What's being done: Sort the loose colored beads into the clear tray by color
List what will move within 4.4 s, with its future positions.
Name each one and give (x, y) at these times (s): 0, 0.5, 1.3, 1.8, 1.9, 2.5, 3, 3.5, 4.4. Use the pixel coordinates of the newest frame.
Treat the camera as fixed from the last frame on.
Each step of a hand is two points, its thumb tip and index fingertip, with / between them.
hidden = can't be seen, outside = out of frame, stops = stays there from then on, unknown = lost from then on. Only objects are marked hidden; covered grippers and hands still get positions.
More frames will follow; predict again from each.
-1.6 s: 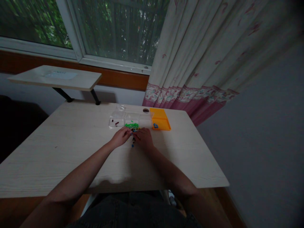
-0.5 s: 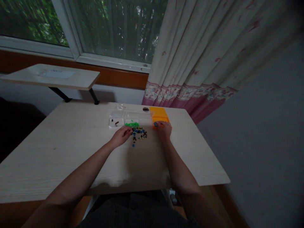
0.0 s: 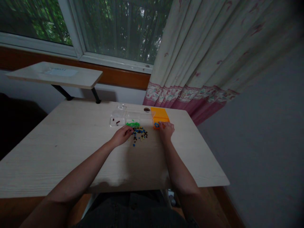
small blue bead: hidden hidden hidden hidden (135, 132) (151, 123) (160, 122) (158, 122) hidden
left hand: (132, 132)/(133, 132) (133, 137)/(136, 134) (134, 134)/(132, 135) (133, 129)/(132, 132) (134, 129)/(132, 132) (134, 142)/(134, 140) (133, 148)/(135, 144) (135, 146)/(135, 144) (134, 133)/(132, 136)
right hand: (161, 122)/(160, 123) (158, 122)/(157, 124) (153, 123)/(152, 125) (134, 134)/(132, 130) (134, 133)/(133, 131) (151, 124)/(150, 124) (162, 123)/(161, 120) (161, 123)/(159, 120) (146, 128)/(144, 125)

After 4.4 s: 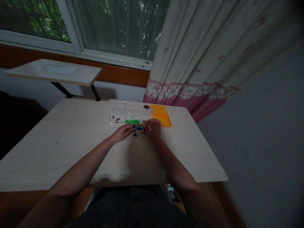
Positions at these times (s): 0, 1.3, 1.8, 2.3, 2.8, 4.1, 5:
right hand: (146, 125)/(144, 122) (159, 119)/(158, 118) (160, 120)/(159, 118) (160, 119)/(159, 118) (159, 119)/(158, 118) (135, 131)/(134, 131) (134, 131)/(134, 130)

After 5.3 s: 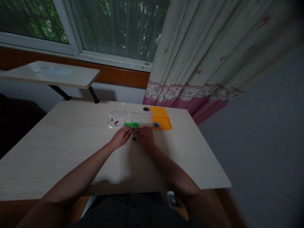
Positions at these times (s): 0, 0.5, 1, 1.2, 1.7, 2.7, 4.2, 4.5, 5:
small blue bead: (137, 130) (160, 124) (159, 124) (160, 124) (159, 124) hidden hidden hidden hidden
small blue bead: hidden hidden hidden hidden hidden hidden hidden (138, 131) (159, 124)
right hand: (136, 132)/(136, 132) (162, 122)/(161, 123) (161, 124)/(160, 123) (161, 123)/(161, 123) (161, 123)/(160, 122) (146, 126)/(145, 125) (134, 135)/(133, 134) (138, 132)/(137, 131) (159, 122)/(159, 123)

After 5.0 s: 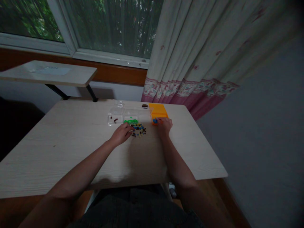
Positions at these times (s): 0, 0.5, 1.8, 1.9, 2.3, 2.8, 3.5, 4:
small blue bead: hidden hidden hidden hidden (132, 127) (153, 118) (158, 119) (157, 118)
left hand: (132, 132)/(135, 130) (133, 133)/(135, 131) (131, 126)/(130, 130) (131, 126)/(130, 130) (132, 126)/(130, 131) (137, 137)/(137, 131) (135, 135)/(136, 133) (135, 133)/(134, 133)
right hand: (158, 118)/(157, 119) (160, 117)/(158, 119) (132, 130)/(131, 127) (132, 130)/(132, 127) (133, 130)/(132, 129) (153, 118)/(152, 118) (160, 118)/(160, 118) (158, 117)/(156, 118)

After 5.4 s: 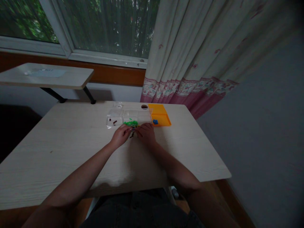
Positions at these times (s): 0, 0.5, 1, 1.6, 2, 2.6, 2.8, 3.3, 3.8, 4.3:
small blue bead: (136, 129) (155, 120) (158, 119) hidden hidden hidden hidden hidden hidden hidden
small blue bead: hidden hidden hidden hidden hidden (144, 124) (156, 119) stops
left hand: (131, 129)/(133, 130) (137, 139)/(139, 136) (137, 138)/(137, 137) (133, 130)/(132, 130) (133, 129)/(132, 126) (132, 129)/(133, 126) (133, 132)/(134, 127) (134, 134)/(135, 127) (132, 132)/(134, 129) (134, 134)/(135, 131)
right hand: (136, 131)/(135, 130) (156, 119)/(156, 119) (160, 119)/(159, 118) (138, 130)/(137, 128) (135, 132)/(134, 129) (144, 124)/(144, 125) (156, 119)/(156, 120) (159, 118)/(159, 118) (157, 119)/(156, 119) (157, 119)/(155, 119)

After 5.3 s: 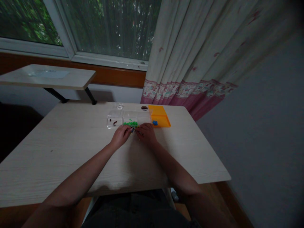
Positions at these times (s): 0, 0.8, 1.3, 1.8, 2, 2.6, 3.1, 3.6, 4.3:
small blue bead: hidden (141, 127) (157, 121) (155, 121) hidden hidden hidden hidden hidden
small blue bead: hidden hidden hidden hidden hidden hidden hidden (134, 131) (156, 122)
left hand: (132, 129)/(132, 131) (130, 129)/(133, 127) (131, 130)/(134, 127) (134, 135)/(135, 129) (134, 135)/(136, 130) (134, 135)/(134, 134) (133, 131)/(133, 132) (132, 131)/(133, 132) (130, 132)/(132, 129)
right hand: (136, 132)/(135, 130) (141, 128)/(140, 127) (159, 121)/(158, 122) (155, 120)/(153, 121) (152, 121)/(151, 123) (151, 122)/(149, 123) (139, 130)/(138, 128) (136, 133)/(134, 132) (158, 120)/(157, 121)

